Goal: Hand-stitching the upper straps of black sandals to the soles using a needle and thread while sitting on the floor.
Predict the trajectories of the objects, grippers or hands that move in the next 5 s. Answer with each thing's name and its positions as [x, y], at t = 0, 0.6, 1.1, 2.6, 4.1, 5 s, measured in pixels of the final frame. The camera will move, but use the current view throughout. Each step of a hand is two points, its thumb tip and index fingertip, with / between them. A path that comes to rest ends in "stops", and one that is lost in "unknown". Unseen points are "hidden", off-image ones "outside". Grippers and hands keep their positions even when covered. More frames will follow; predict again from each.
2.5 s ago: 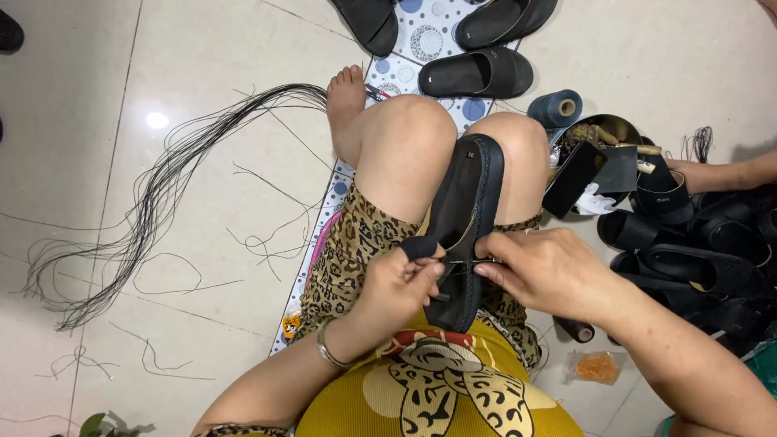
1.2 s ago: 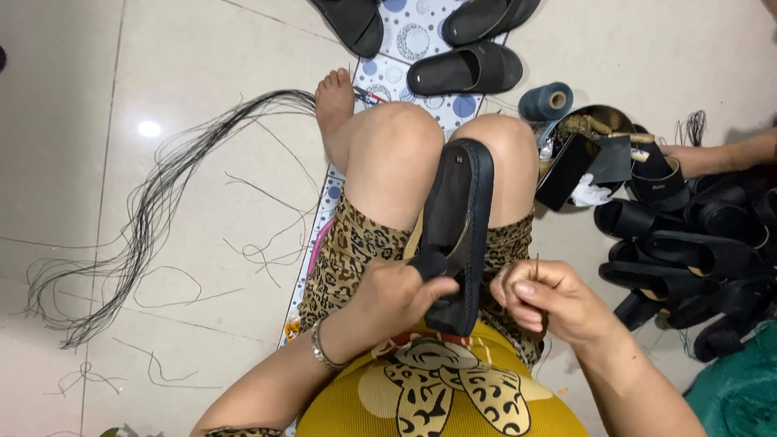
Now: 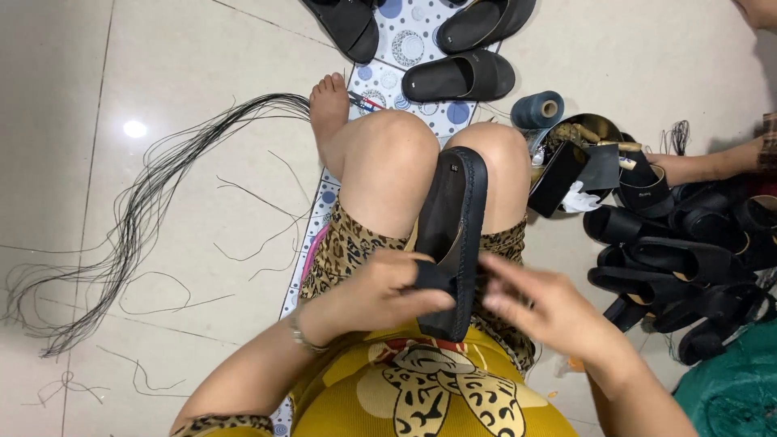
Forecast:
black thong sandal with tan strap lining: [449, 243] [439, 238] [450, 240] [451, 241] [444, 230] [474, 245]
wooden-handled stitching awl: [507, 289] [511, 259] [491, 276] [502, 279] [510, 257] [509, 259]
black stitching thread: hidden [367, 245] hidden hidden hidden [484, 292]
left hand: [448, 304]/[434, 307] [320, 213]/[312, 234] [428, 294]/[432, 304] [444, 307]/[454, 296] unknown
right hand: [491, 307]/[482, 257] [510, 222]/[508, 259] [502, 296]/[475, 261] [468, 305]/[471, 300] [472, 287]/[483, 263] [497, 285]/[504, 259]

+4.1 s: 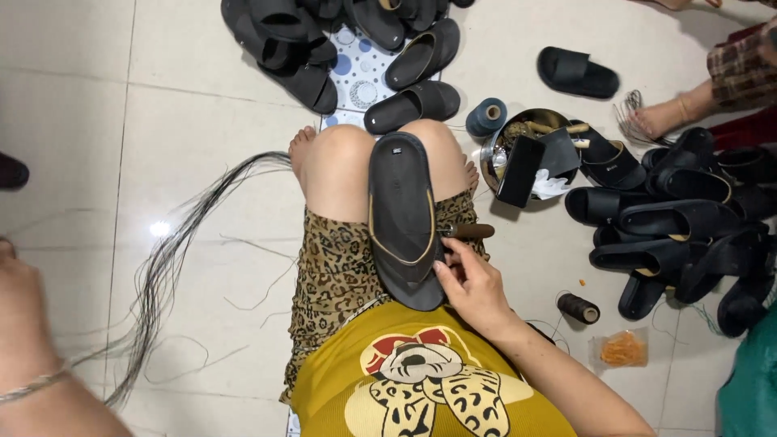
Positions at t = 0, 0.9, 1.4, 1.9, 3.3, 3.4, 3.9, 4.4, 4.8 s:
black thong sandal with tan strap lining: [404, 221] [410, 211] [408, 212] [409, 208] [404, 260] [406, 261] [402, 257] [412, 259] [412, 259]
wooden-handled stitching awl: [466, 231] [459, 227] [454, 225] [513, 270] [449, 268] [447, 266] [441, 260] [461, 258] [478, 256]
black stitching thread: hidden [421, 244] [414, 240] [370, 220] [402, 265] [405, 258] [391, 245] [339, 243] [370, 205]
right hand: [440, 266]/[444, 242] [447, 247]/[446, 223] [450, 243]/[443, 235] [487, 283]/[473, 246] [445, 268]/[441, 256] [446, 264]/[443, 260] [444, 261]/[438, 248] [736, 187]/[730, 193] [461, 255]/[450, 235]

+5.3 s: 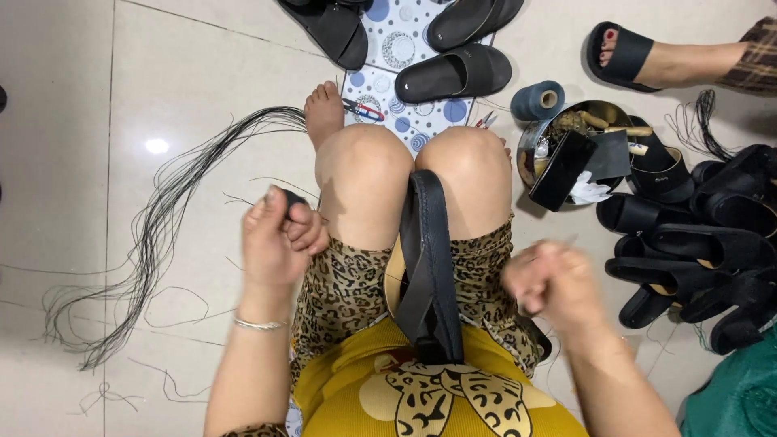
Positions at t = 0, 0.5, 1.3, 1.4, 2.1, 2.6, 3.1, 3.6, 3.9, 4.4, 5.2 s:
black thong sandal with tan strap lining: [426, 267] [445, 267] [450, 269] [450, 268] [440, 269] [443, 269] [442, 271] [439, 271] stops
wooden-handled stitching awl: [524, 297] [489, 295] [507, 290] [504, 289] [473, 290] [474, 291] [474, 293] [471, 292] [470, 291] [471, 294] [614, 311]
black stitching thread: [358, 257] hidden hidden hidden hidden [430, 288] [422, 289] [427, 287] [420, 280] [425, 302] [416, 285]
left hand: [278, 192]/[297, 220] [411, 312]/[412, 316] [417, 421]/[393, 374] [413, 420]/[394, 378] [414, 390]/[397, 350] [418, 288]/[420, 297] [400, 279]/[386, 279] [419, 290]/[417, 297] [397, 275]/[364, 287] [416, 320]/[406, 316] [405, 284]/[405, 255]
right hand: [546, 239]/[542, 272] [507, 315]/[475, 281] [526, 311]/[482, 286] [526, 306]/[480, 284] [473, 298]/[472, 277] [472, 303]/[469, 273] [470, 305]/[469, 274] [466, 304]/[465, 273] [463, 302]/[466, 274] [461, 306]/[465, 277] [586, 320]/[558, 278]

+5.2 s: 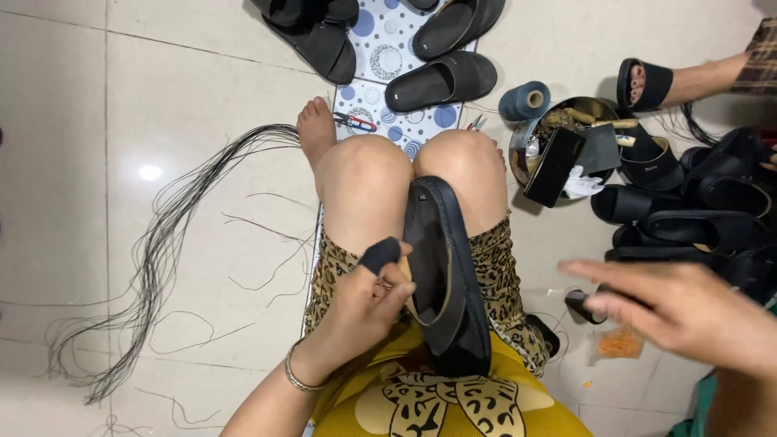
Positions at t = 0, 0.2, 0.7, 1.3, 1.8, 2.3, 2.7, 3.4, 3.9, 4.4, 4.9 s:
wooden-handled stitching awl: [622, 295] [547, 295] [493, 288] [507, 311] [523, 336] [580, 239] [496, 292] [475, 289] [494, 283] [513, 303] hidden
black stitching thread: [425, 286] [405, 265] [392, 259] [380, 253] [385, 262] [352, 246] hidden hidden [449, 286] [405, 265] [394, 265]
left hand: [415, 285]/[412, 257] [388, 264]/[380, 231] [420, 290]/[395, 294] [340, 248]/[340, 263] [260, 201]/[305, 217] [247, 183]/[270, 192] [420, 309]/[425, 309] [422, 317]/[419, 301] [442, 293]/[419, 323] [389, 267]/[383, 243] [402, 274]/[388, 277]
right hand: [595, 306]/[563, 267] [527, 314]/[513, 303] [493, 283]/[485, 267] [679, 205]/[684, 190] [517, 344]/[507, 341] [574, 199]/[573, 200] [515, 301]/[477, 278] [475, 296]/[471, 283] [537, 294]/[511, 263] [494, 300]/[492, 292] [588, 215]/[589, 211]

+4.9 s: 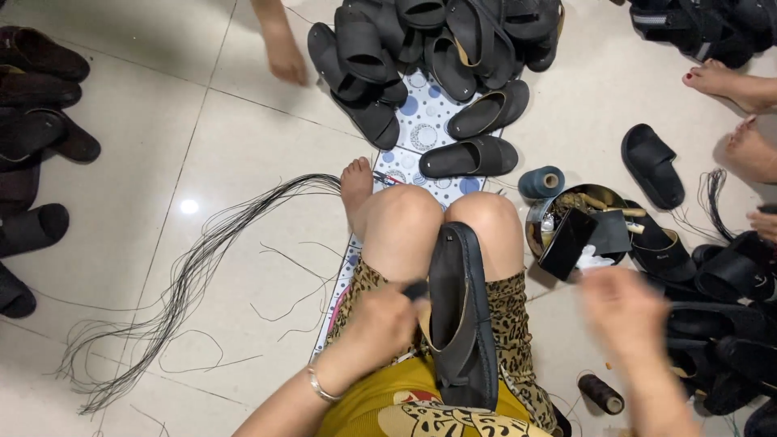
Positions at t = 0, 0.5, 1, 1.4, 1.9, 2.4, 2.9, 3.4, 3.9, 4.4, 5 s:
wooden-handled stitching awl: hidden hidden hidden [650, 299] [560, 335] [510, 335] stops
black thong sandal with stitched edge: hidden [303, 127] [303, 127] [303, 127] [300, 113] [402, 213] [411, 215] stops
black stitching thread: [417, 292] [407, 293] [426, 291] [360, 278] [394, 263] hidden hidden hidden hidden hidden hidden
left hand: [421, 304]/[408, 306] [345, 270]/[359, 286] [331, 236]/[344, 248] [286, 237]/[278, 224] [351, 215]/[316, 175] [406, 287]/[396, 272] [408, 287]/[399, 274] [408, 286]/[396, 276] [410, 287]/[402, 276] [408, 287]/[399, 274] [415, 289]/[393, 277]
right hand: [593, 285]/[593, 282] [652, 292]/[650, 277] [543, 304]/[525, 345] [626, 276]/[621, 272] [537, 322]/[534, 302] [488, 324]/[479, 313] [489, 316]/[482, 308] stops

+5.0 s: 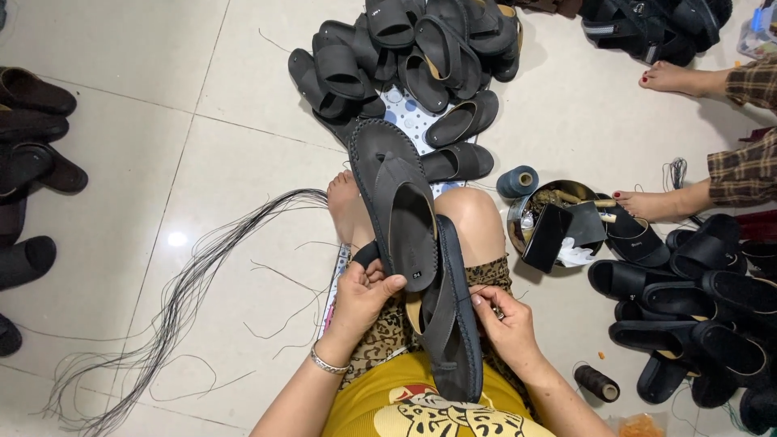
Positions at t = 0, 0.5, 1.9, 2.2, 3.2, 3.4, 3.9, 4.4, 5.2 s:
black thong sandal with tan strap lining: [450, 312] [450, 312] [450, 312] [443, 306] [446, 277] [444, 279] [444, 279] [451, 266] [461, 266]
wooden-handled stitching awl: [498, 312] [499, 309] [536, 317] [545, 305] [529, 297] [498, 304] [492, 298] [499, 293] [497, 292]
black thong sandal with stitched edge: [395, 203] [394, 202] [625, 100] stops
black stitching thread: hidden hidden [470, 258] [482, 258] [493, 270] [493, 270] [493, 270] hidden hidden
left hand: [402, 280]/[382, 272] [410, 279]/[387, 280] [428, 308]/[427, 288] [437, 311]/[431, 286] [455, 312]/[441, 269] [457, 318]/[434, 315] [456, 325]/[437, 324] [450, 321]/[451, 338] [446, 320]/[448, 338]
right hand: [476, 299]/[469, 291] [477, 297]/[471, 290] [529, 277]/[523, 271] [532, 263]/[525, 248] [512, 304]/[515, 261] [497, 322]/[481, 294] [497, 310]/[476, 296] [506, 303]/[478, 291] [507, 298]/[482, 296]

